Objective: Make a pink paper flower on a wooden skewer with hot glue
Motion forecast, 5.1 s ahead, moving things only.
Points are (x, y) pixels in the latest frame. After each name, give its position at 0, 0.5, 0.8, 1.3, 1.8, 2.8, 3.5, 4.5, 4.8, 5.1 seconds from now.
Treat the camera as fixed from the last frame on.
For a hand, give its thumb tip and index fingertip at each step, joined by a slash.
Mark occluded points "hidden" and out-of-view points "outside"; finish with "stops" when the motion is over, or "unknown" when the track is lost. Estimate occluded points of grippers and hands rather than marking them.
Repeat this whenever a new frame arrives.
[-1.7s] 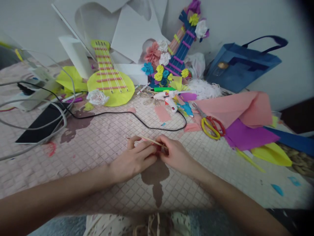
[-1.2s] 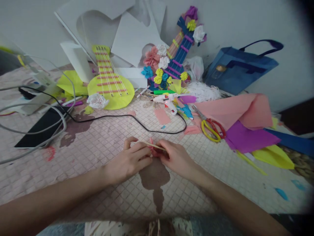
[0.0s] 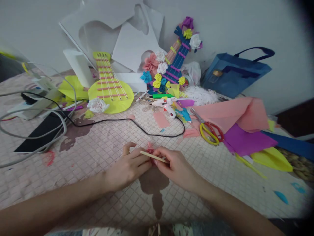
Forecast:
wooden skewer: (161, 160) (160, 159) (159, 156) (159, 154) (160, 156) (160, 157) (167, 156) (169, 158) (165, 158) (164, 157)
left hand: (149, 167)/(155, 165) (149, 166)/(156, 165) (148, 163)/(148, 165) (143, 154)/(143, 156) (141, 152)/(142, 154) (148, 159)/(152, 158) (148, 155)/(151, 157) (149, 156)/(150, 157) (146, 155)/(150, 157) (146, 154)/(149, 157)
right hand: (156, 161)/(153, 164) (155, 162)/(150, 155) (156, 161)/(150, 157) (159, 156)/(150, 156) (159, 158)/(153, 157) (159, 157)/(153, 157) (170, 137)/(168, 141) (176, 134)/(180, 140) (157, 159)/(157, 160) (153, 159)/(152, 156)

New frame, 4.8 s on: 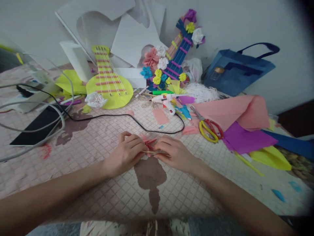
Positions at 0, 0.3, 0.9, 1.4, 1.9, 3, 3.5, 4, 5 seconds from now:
right hand: (154, 155)/(155, 155) (151, 155)/(150, 152) (154, 153)/(150, 153) (151, 153)/(147, 153) (150, 153)/(146, 152) (150, 153)/(148, 154) (148, 153)/(147, 153) stops

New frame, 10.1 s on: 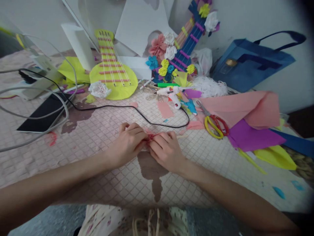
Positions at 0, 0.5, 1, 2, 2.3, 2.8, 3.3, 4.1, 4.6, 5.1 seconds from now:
wooden skewer: (163, 138) (164, 143) (165, 146) (164, 145) (164, 143) (164, 144) (164, 145) (164, 145) (180, 142) (200, 122)
right hand: (150, 146)/(152, 148) (154, 147)/(153, 146) (152, 147)/(152, 147) (153, 147)/(154, 147) (153, 147)/(154, 148) (152, 147)/(153, 147) (151, 148)/(151, 147) (156, 146)/(157, 148) (185, 143)/(184, 145) (201, 124)/(201, 125)

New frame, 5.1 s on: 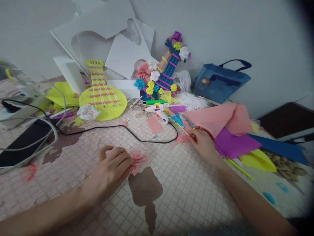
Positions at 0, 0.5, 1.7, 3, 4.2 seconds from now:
pink paper flower: (137, 161) (131, 163) stops
wooden skewer: (188, 135) hidden (176, 138) stops
white hot glue gun: (157, 110) (157, 110) (153, 159) (151, 160) (169, 148)
left hand: (134, 166)/(135, 167) (128, 169)/(131, 168) (122, 171)/(127, 166) (125, 168)/(128, 166) (125, 164)/(127, 163)
right hand: (189, 137)/(190, 138) (169, 122)/(170, 116) (158, 169)/(161, 169) (156, 168)/(162, 169) (171, 159)/(173, 160)

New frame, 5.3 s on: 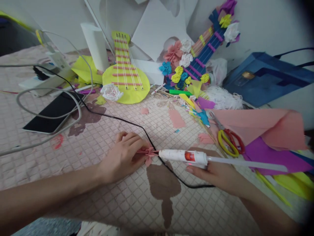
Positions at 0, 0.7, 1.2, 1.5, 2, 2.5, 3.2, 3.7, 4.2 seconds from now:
pink paper flower: (149, 154) (150, 154) (148, 153) (149, 153) (147, 153) (150, 154) (147, 148) stops
white hot glue gun: (184, 157) (189, 154) (187, 160) (182, 158) (178, 156) (202, 149) (196, 110) (186, 110) (186, 109)
left hand: (146, 154)/(148, 151) (147, 155)/(149, 152) (146, 155)/(148, 151) (147, 154)/(149, 152) (147, 154)/(150, 151) (146, 153)/(148, 151) (145, 147)/(146, 145) (142, 147)/(145, 146) (143, 149)/(145, 146)
right hand: (186, 166)/(189, 165) (189, 162)/(195, 165) (187, 167)/(194, 169) (183, 165)/(189, 166) (181, 166)/(180, 161) (198, 162)/(197, 160) (192, 117)/(192, 121) (188, 120)/(188, 115) (194, 125)/(195, 122)

